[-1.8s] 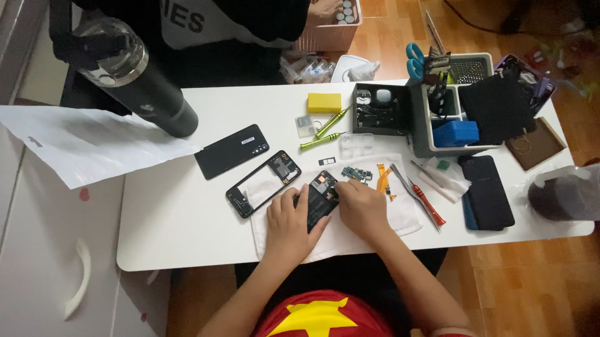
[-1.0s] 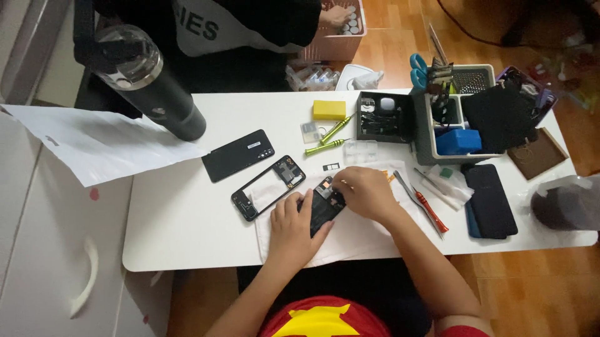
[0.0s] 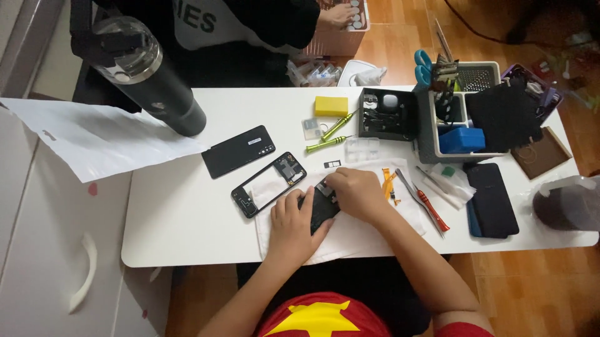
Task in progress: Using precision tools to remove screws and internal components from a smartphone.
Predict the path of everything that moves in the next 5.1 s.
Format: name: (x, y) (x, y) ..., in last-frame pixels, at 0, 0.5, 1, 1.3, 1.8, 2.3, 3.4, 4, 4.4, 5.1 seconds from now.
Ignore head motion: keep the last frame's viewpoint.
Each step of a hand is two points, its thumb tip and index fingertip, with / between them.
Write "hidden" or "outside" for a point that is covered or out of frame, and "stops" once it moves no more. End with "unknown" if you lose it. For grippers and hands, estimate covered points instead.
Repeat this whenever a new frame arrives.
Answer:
right hand: (336, 183)/(329, 185) (338, 182)/(329, 184) (336, 184)/(328, 186) (331, 182)/(326, 186) (332, 183)/(326, 185) (332, 184)/(326, 185) (338, 195)/(332, 197) (344, 187)/(337, 190) (340, 192)/(334, 195) (340, 189)/(332, 190)

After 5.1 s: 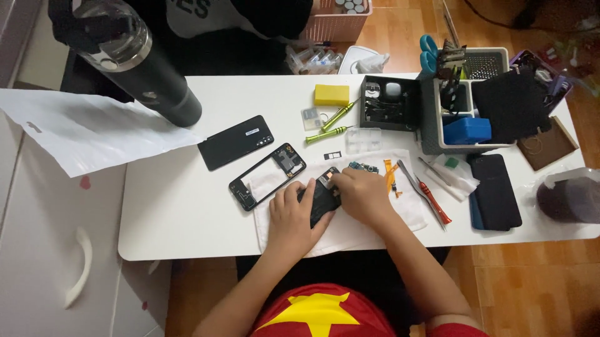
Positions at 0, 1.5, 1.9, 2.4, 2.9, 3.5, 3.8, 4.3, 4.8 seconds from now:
right hand: (340, 181)/(332, 183) (344, 169)/(339, 170) (336, 176)/(329, 179) (337, 177)/(329, 180) (341, 174)/(334, 177) (349, 172)/(342, 172) (348, 169)/(341, 171) (350, 168)/(342, 167) (355, 174)/(348, 173)

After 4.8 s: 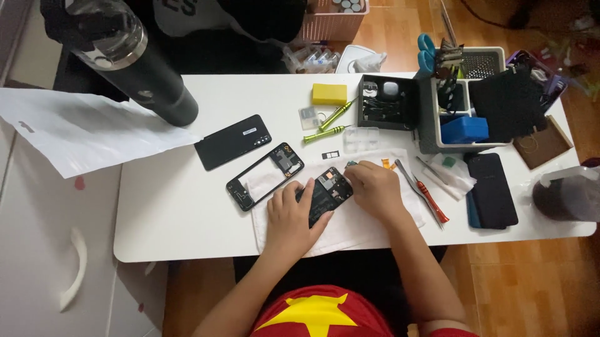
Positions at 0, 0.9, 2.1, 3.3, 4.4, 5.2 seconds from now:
opened black phone chassis with battery: (322, 196) (324, 195) (321, 195) (322, 194) (323, 193) (318, 215)
left hand: (330, 213)/(310, 182) (330, 212)/(310, 181) (330, 212)/(310, 180) (330, 211)/(310, 180) (330, 211)/(310, 180) (323, 235)/(321, 194)
right hand: (352, 174)/(346, 173) (355, 179)/(348, 179) (354, 189)/(345, 193) (350, 174)/(343, 175) (361, 183)/(353, 184) (386, 164)/(392, 164)

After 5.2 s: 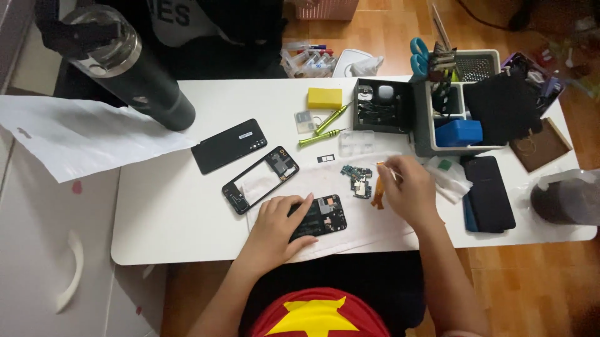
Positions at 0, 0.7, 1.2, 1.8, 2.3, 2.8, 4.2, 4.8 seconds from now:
opened black phone chassis with battery: (310, 218) (310, 206) (318, 210) (331, 211) (324, 213) (324, 212) (325, 200) (324, 200)
metal tweezers: (407, 188) (407, 188) (409, 191) (411, 190) (454, 196) (415, 220) (338, 245) (373, 232)
small white cotton swab: (389, 168) (332, 152) stops
left hand: (316, 238)/(313, 197) (311, 234)/(314, 220) (299, 230)/(299, 215) (322, 228)/(321, 205) (318, 233)/(306, 198) (317, 232)/(307, 200) (283, 218)/(301, 205) (294, 223)/(297, 217)
right hand: (378, 167)/(385, 166) (327, 233)/(317, 222) (409, 201)/(413, 193) (413, 190)/(416, 189) (433, 190)/(441, 187) (389, 212)/(390, 205) (339, 252)/(330, 250) (360, 231)/(359, 228)

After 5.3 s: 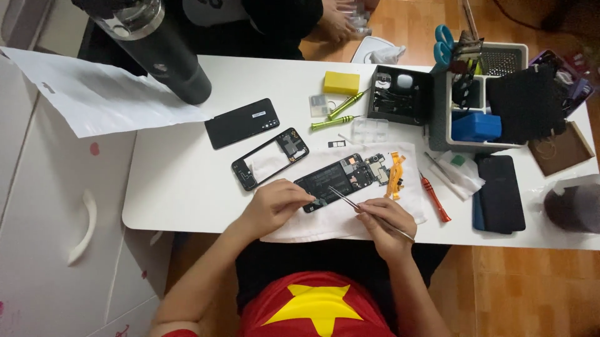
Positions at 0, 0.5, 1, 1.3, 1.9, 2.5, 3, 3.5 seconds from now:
metal tweezers: (372, 214) (371, 215) (372, 215) (372, 215) (371, 215) (372, 215) (372, 215) (422, 222)
small blue-green circuit board: (316, 200) (310, 196) (304, 193) (309, 201) (312, 199) stops
left hand: (306, 200)/(313, 201) (301, 196)/(306, 181) (301, 202)/(312, 201) (306, 213)/(312, 200) (311, 208)/(312, 195) (313, 207)/(317, 195) (315, 207)/(316, 191) (317, 207)/(314, 195)
right hand: (358, 211)/(359, 206) (359, 209)/(358, 204) (360, 208)/(357, 204) (358, 208)/(357, 204) (356, 209)/(355, 205) (357, 208)/(355, 204) (358, 208)/(356, 206) (409, 206)/(411, 202)

